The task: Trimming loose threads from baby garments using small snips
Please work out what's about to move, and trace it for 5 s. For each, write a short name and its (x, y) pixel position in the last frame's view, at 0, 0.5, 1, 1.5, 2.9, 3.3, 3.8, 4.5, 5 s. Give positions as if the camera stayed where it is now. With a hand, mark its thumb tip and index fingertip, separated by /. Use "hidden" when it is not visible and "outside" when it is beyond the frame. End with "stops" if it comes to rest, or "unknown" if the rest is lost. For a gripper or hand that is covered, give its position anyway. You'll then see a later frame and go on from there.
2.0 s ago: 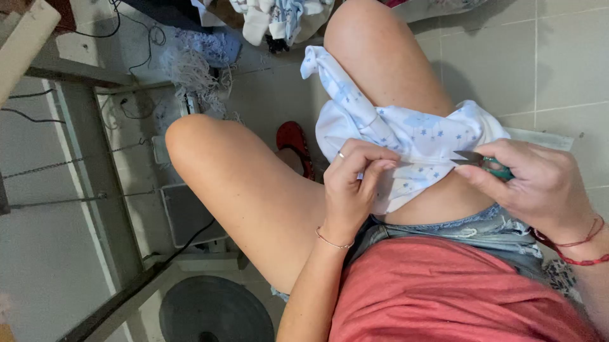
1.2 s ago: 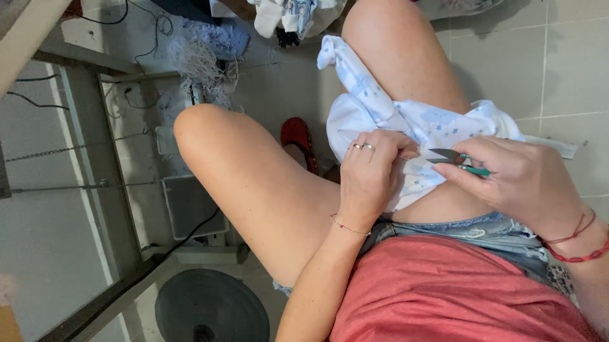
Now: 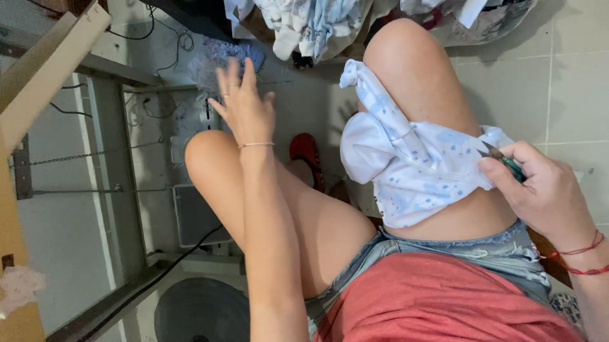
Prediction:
green-handled thread snips: (503, 160) (502, 156) (508, 156) (490, 180) (515, 177) (508, 180) (480, 180) (506, 187) (538, 99)
white baby garment with blue clouds and stars: (419, 161) (424, 157) (421, 154) (430, 152) (433, 151) (433, 149) (431, 148) (432, 147) (422, 96)
left hand: (268, 96)/(249, 60) (412, 162)/(384, 155) (294, 124)/(285, 113) (436, 163)/(430, 183) (440, 167)/(435, 191) (444, 164)/(428, 194) (437, 165)/(439, 179) (462, 170)/(450, 202) (474, 118)/(481, 77)
right hand: (487, 165)/(498, 167) (485, 160)/(490, 161) (490, 159)/(497, 161) (468, 188)/(482, 170) (477, 164)/(478, 164) (487, 188)/(497, 167) (463, 179)/(479, 176) (489, 190)/(501, 183) (475, 85)/(527, 117)

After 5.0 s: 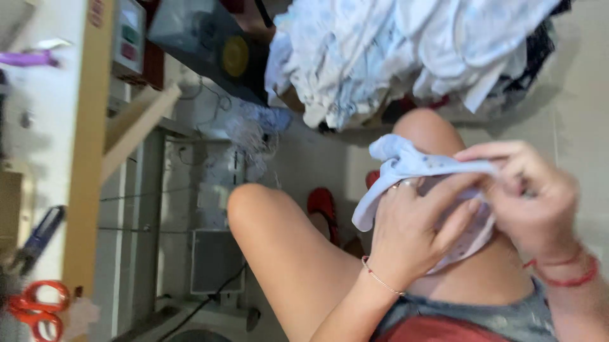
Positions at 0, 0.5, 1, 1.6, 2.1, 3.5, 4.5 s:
green-handled thread snips: (525, 190) (432, 50) outside outside hidden (483, 210) (465, 221)
white baby garment with blue clouds and stars: (433, 181) outside outside hidden hidden hidden hidden
white baby garment with blue clouds and stars: (347, 38) (347, 38) (347, 20) outside (469, 278) (468, 271) (463, 272)
left hand: (474, 203)/(477, 174) (315, 149)/(315, 140) (327, 152)/(333, 148) (301, 158)/(306, 152) (391, 259)/(395, 197) (418, 200)/(418, 206) (415, 212)/(422, 216)
right hand: (475, 174)/(519, 204) outside outside outside (566, 320)/(600, 320) (465, 212)/(471, 207) (452, 222)/(461, 221)

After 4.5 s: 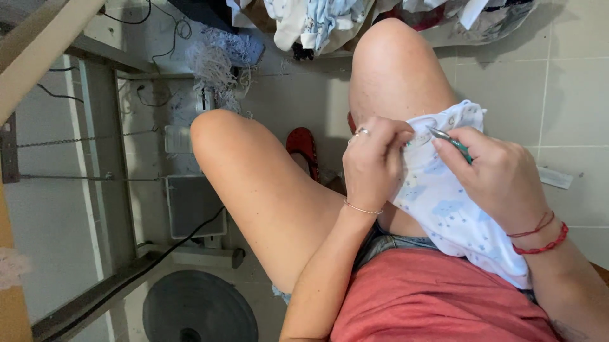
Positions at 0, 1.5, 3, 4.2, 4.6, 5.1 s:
green-handled thread snips: (454, 143) (427, 147) (475, 125) (507, 154) (510, 156) (512, 157)
white baby garment with blue clouds and stars: (447, 198) (416, 210) (463, 198) (492, 201) (504, 203) (509, 197)
left hand: (400, 132)/(407, 136) (369, 139)/(371, 140) (401, 182)/(379, 143) (441, 163)/(458, 174) (491, 161)/(449, 162) (462, 157)/(436, 158)
right hand: (440, 146)/(450, 144) (414, 153)/(429, 158) (455, 136)/(503, 129) (490, 156)/(495, 158) (494, 153)/(494, 160) (495, 154)/(497, 162)

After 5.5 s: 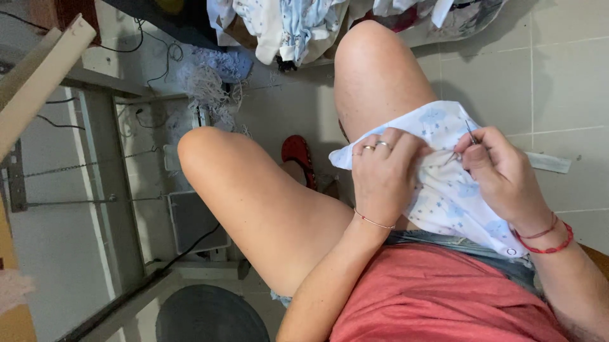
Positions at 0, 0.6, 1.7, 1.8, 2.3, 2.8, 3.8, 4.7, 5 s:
green-handled thread snips: (474, 141) (458, 161) (457, 156) (464, 152) (419, 162) (500, 129) (412, 178) outside outside
white baby garment with blue clouds and stars: (447, 181) (417, 184) (423, 172) (422, 172) (410, 169) (433, 169) (375, 138) outside outside
light blue baby garment with animal print: (306, 24) (306, 24) (306, 24) (306, 24) (306, 24) (306, 24) (306, 24) outside outside
left hand: (427, 144)/(416, 150) (409, 147)/(407, 148) (405, 148)/(405, 155) (392, 144)/(394, 148) (375, 145)/(378, 146) (227, 101)/(231, 102) (320, 150)/(315, 150) (268, 73)/(259, 59) (258, 59)/(253, 47)
right hand: (471, 146)/(461, 152) (444, 166)/(453, 158) (440, 149)/(456, 158) (448, 149)/(464, 156) (407, 166)/(434, 174) (479, 122)/(483, 132) (389, 166)/(384, 167) outside outside

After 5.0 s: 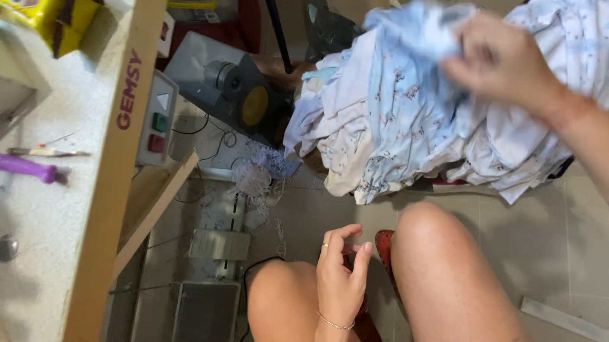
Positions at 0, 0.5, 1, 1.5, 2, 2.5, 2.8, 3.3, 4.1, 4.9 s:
green-handled thread snips: (485, 53) outside outside outside outside outside outside outside outside outside
light blue baby garment with animal print: (409, 95) outside outside outside outside outside outside outside outside outside
left hand: (366, 246)/(361, 231) outside/(486, 321) outside outside outside outside outside outside outside outside
right hand: (449, 59)/(482, 67) outside outside outside outside outside outside outside outside outside

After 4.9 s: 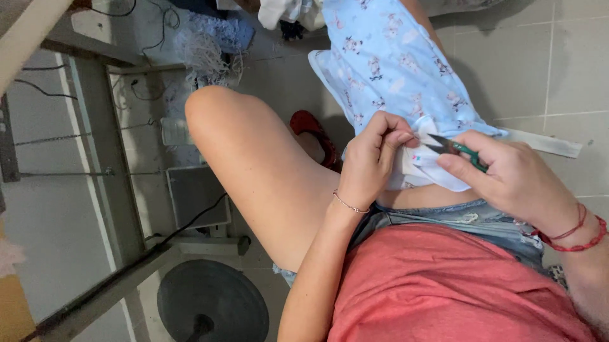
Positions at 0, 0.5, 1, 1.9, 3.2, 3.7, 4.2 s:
green-handled thread snips: (458, 150) (459, 150) (450, 157) (488, 137) (557, 155) hidden hidden
light blue baby garment with animal print: (400, 81) (396, 81) (393, 80) (395, 82) (447, 86) (471, 1) (459, 110)
left hand: (403, 130)/(407, 136) (404, 145)/(402, 148) (402, 145)/(401, 145) (418, 152)/(404, 151) (359, 141)/(355, 100) (388, 25)/outside (380, 95)/(376, 92)
right hand: (444, 163)/(471, 167) (445, 160)/(466, 171) (437, 166)/(449, 172) (457, 183)/(478, 143) (515, 165)/(541, 145) unknown

